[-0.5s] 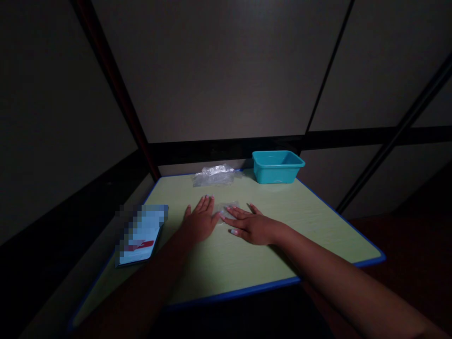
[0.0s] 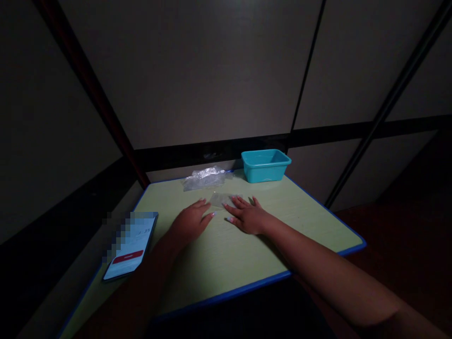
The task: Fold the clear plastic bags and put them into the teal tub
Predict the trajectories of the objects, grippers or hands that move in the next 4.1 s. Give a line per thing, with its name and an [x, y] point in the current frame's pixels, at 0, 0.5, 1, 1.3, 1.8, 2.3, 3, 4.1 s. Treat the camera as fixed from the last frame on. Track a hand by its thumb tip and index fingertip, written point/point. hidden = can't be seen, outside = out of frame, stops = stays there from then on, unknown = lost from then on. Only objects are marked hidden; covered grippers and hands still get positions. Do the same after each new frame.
folded clear plastic bag: [221, 202] [224, 203] [221, 203] [221, 204] [218, 205] [219, 205] [216, 209] [219, 213]
left hand: [212, 213]/[211, 205] [221, 227]/[215, 213] [221, 226]/[217, 212] [222, 226]/[216, 211] [223, 226]/[217, 212] [221, 216]/[217, 205] [220, 221]/[215, 205] [231, 222]/[223, 205]
right hand: [227, 219]/[224, 204] [223, 221]/[216, 207] [225, 219]/[216, 208] [224, 222]/[215, 208] [224, 224]/[215, 209] [223, 222]/[215, 211] [223, 221]/[213, 208] [224, 221]/[219, 203]

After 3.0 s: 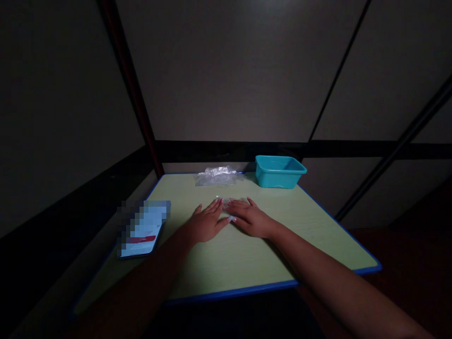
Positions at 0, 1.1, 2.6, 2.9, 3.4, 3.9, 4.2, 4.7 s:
left hand: [230, 220]/[225, 203] [240, 222]/[233, 205] [229, 217]/[218, 202] [223, 212]/[207, 199] [245, 223]/[241, 204] [237, 221]/[232, 205] [228, 214]/[220, 201] [230, 216]/[223, 199]
right hand: [233, 220]/[225, 206] [233, 220]/[230, 202] [238, 214]/[234, 200] stops

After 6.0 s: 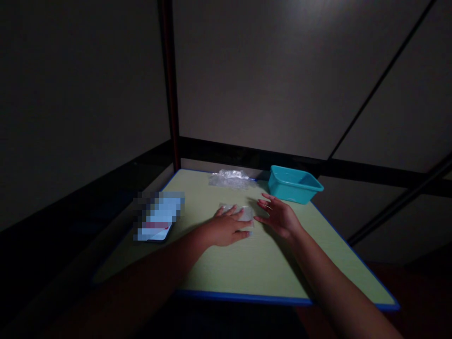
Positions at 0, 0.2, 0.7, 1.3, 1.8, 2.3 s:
right hand: [269, 200]/[266, 194] [268, 200]/[265, 196] [262, 202]/[258, 203] [256, 204]/[252, 209] [252, 207]/[249, 205] [259, 205]/[257, 208]

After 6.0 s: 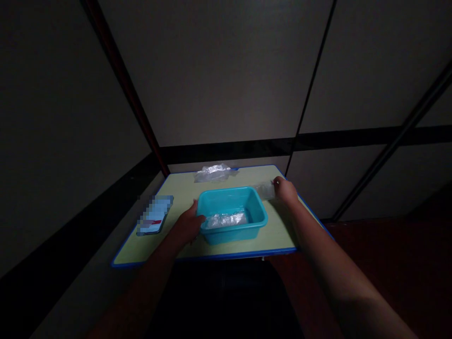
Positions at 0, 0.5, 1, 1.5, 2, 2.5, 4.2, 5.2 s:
folded clear plastic bag: [266, 190] [254, 173] [222, 193] [235, 195] [232, 190] [231, 198] [226, 222] [227, 224]
left hand: [205, 217]/[196, 201] [218, 201]/[208, 180] [234, 185]/[241, 174] [232, 204]/[234, 201] [229, 188]/[236, 190] [226, 203]/[225, 208] [223, 232]/[229, 219] [227, 218]/[231, 227]
right hand: [275, 182]/[274, 183] [266, 163]/[267, 161] [231, 162]/[231, 163] [246, 177]/[246, 180] [241, 168]/[242, 173] [244, 180]/[240, 173] [245, 222]/[239, 227] [248, 222]/[236, 233]

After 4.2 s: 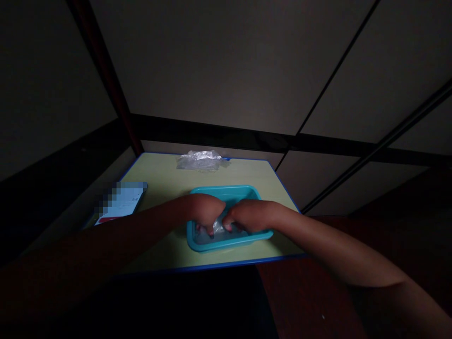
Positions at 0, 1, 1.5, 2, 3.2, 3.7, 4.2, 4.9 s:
folded clear plastic bag: [218, 228] [219, 232] [219, 234] [221, 233] [225, 231] [228, 227] [226, 228] [225, 228]
left hand: [214, 240]/[219, 223] [221, 225]/[225, 236] [217, 225]/[215, 231] [208, 237]/[217, 243] unknown
right hand: [240, 229]/[231, 234] [243, 228]/[227, 240] [237, 231]/[223, 239] [236, 233]/[222, 239] [239, 235]/[241, 243] [242, 224]/[234, 221] unknown

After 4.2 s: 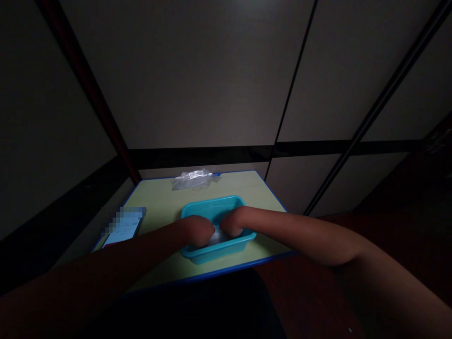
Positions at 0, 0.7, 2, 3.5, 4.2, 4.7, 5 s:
teal plastic tub: [218, 229] [216, 230] [238, 177] [242, 179] stops
crumpled clear plastic bag: [194, 180] [194, 180] [194, 180] [200, 203] [203, 205] [208, 201] [208, 192]
loose clear plastic bags: hidden hidden hidden [167, 193] [176, 194] stops
left hand: [209, 245]/[205, 245] [211, 223]/[208, 222] [194, 208]/[193, 203] [190, 199]/[191, 192] [206, 226]/[210, 222] [204, 222]/[207, 214] [200, 217]/[202, 209]

